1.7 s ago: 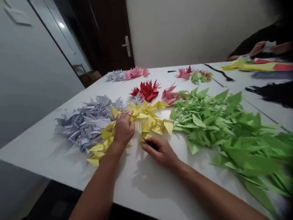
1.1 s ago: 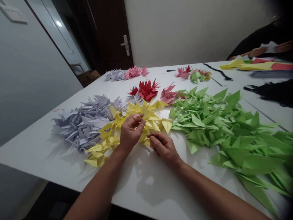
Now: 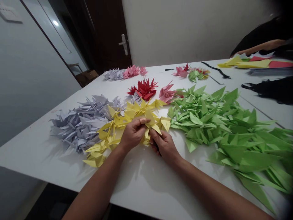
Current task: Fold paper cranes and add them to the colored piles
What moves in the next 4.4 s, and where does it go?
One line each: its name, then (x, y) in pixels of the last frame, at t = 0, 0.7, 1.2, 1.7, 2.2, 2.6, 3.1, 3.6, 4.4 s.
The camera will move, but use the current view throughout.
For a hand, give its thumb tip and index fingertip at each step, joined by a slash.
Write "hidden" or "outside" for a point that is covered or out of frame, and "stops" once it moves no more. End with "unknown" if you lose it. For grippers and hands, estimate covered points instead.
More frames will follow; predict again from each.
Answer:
yellow paper crane: (152, 122) (152, 122) (153, 122) (153, 121) (153, 121) (154, 122) (154, 122) (152, 121) (144, 118)
left hand: (147, 126)/(151, 121) (147, 126)/(151, 121) (146, 127)/(152, 121) (146, 127)/(152, 122) (146, 126)/(151, 121) (146, 127)/(152, 122) (147, 127)/(153, 122) (146, 126)/(150, 120) (139, 119)/(138, 115)

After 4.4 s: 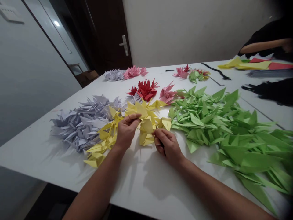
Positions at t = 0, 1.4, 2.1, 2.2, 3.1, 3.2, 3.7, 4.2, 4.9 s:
small black hand tool: (160, 142) (158, 144) (151, 138) (150, 139) (146, 157) (146, 156) (147, 156) (153, 145) (158, 139)
yellow paper crane: (145, 119) (147, 123) (136, 112) (136, 112) hidden hidden hidden hidden hidden
yellow paper crane: hidden hidden hidden hidden (147, 109) (147, 109) (145, 106) (138, 110) (156, 122)
left hand: (141, 119)/(140, 115) (148, 126)/(149, 122) (139, 120)/(136, 115) (141, 120)/(138, 116) (145, 117)/(146, 114) (145, 118)/(149, 113) (144, 112)/(146, 111) (139, 114)/(138, 117) (152, 124)/(154, 123)
right hand: (157, 128)/(154, 135) (152, 130)/(151, 136) (146, 139)/(147, 142) (145, 141)/(147, 144) (137, 165)/(141, 166) (137, 164)/(141, 164) (137, 164)/(142, 163) (150, 140)/(144, 141) (156, 127)/(153, 135)

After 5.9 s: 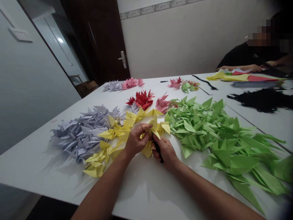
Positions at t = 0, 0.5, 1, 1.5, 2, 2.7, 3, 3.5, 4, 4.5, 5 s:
small black hand tool: (157, 148) (157, 146) (157, 147) (158, 147) (158, 148) (158, 147) (158, 148) (158, 145) (157, 147) (158, 147) (152, 159)
yellow paper crane: (155, 128) (156, 129) (156, 128) (157, 128) (156, 127) (156, 127) (156, 127) (138, 119) (145, 127) (148, 129) (131, 118)
left hand: (148, 132)/(152, 128) (149, 132)/(156, 125) (149, 132)/(155, 122) (150, 133)/(158, 125) (150, 133)/(153, 124) (150, 134)/(154, 125) (151, 134)/(153, 124) (138, 122)/(136, 119) (146, 127)/(145, 124) (147, 128)/(146, 125) (134, 121)/(130, 118)
right hand: (154, 134)/(153, 143) (156, 133)/(154, 144) (154, 133)/(154, 145) (156, 133)/(155, 142) (155, 133)/(155, 143) (155, 133)/(155, 143) (155, 133)/(155, 144) (155, 133)/(149, 140) (154, 134)/(149, 141) (154, 134)/(152, 143) (147, 149)/(141, 157)

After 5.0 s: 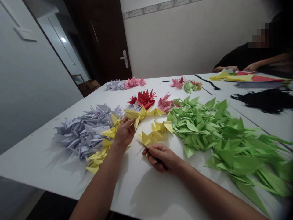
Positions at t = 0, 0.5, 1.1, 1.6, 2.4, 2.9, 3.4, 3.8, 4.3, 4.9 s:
small black hand tool: (155, 158) (152, 170) (153, 169) (153, 168) (163, 145) (163, 148) (163, 144) (169, 138) stops
yellow paper crane: (135, 116) (163, 130) (163, 130) (163, 130) hidden hidden hidden hidden hidden hidden
yellow paper crane: hidden hidden (127, 124) (127, 124) (150, 139) (153, 135) (150, 125) (157, 128) (157, 129) (155, 129)
left hand: (137, 119)/(133, 117) (151, 126)/(150, 131) (134, 123)/(135, 120) (131, 118)/(130, 112) (159, 141)/(159, 138) (153, 139)/(159, 133) (148, 131)/(151, 123) (150, 132)/(152, 128) (152, 131)/(151, 131) (152, 131)/(149, 129)
right hand: (150, 148)/(144, 155) (142, 166)/(139, 172) (142, 165)/(138, 170) (144, 164)/(138, 169) (157, 135)/(158, 141) (155, 136)/(158, 145) (163, 131)/(155, 139) (158, 135)/(163, 135) (159, 133)/(160, 134) (159, 132)/(159, 135)

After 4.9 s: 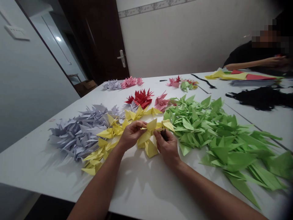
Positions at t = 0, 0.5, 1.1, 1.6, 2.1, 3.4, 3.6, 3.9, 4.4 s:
small black hand tool: (164, 135) (164, 136) (156, 145) stops
yellow paper crane: (151, 128) (150, 128) (154, 128) (154, 131) (155, 131) (143, 123) (146, 123) (148, 125) (148, 125)
left hand: (148, 130)/(145, 129) (147, 128)/(145, 127) (147, 131)/(149, 129) (148, 132)/(150, 133) (148, 132)/(150, 132) (143, 125)/(142, 123) (145, 124)/(144, 125) (148, 125)/(144, 128) (148, 126)/(143, 128)
right hand: (155, 131)/(156, 134) (154, 131)/(155, 134) (153, 132)/(151, 141) (153, 131)/(153, 138) (152, 132)/(153, 138) (151, 135)/(147, 140) (151, 135)/(151, 143) stops

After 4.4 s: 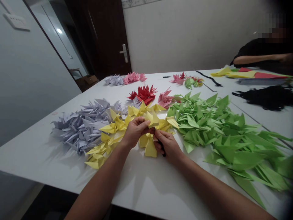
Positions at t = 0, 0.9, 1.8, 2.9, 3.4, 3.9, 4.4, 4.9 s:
small black hand tool: (160, 144) (143, 161) (149, 154) (161, 135) (166, 134) (165, 134) stops
yellow paper crane: hidden hidden (132, 112) (149, 117) (151, 117) (143, 117) (151, 122) (158, 126)
left hand: (153, 121)/(146, 123) (147, 126)/(151, 123) (132, 120)/(134, 117) (151, 126)/(152, 124) (153, 125)/(151, 121) (140, 117)/(143, 118) (149, 120)/(155, 119) (154, 118)/(160, 122)
right hand: (156, 130)/(153, 137) (137, 164)/(134, 160) (142, 156)/(139, 149) (157, 135)/(154, 127) (161, 132)/(158, 126) unknown

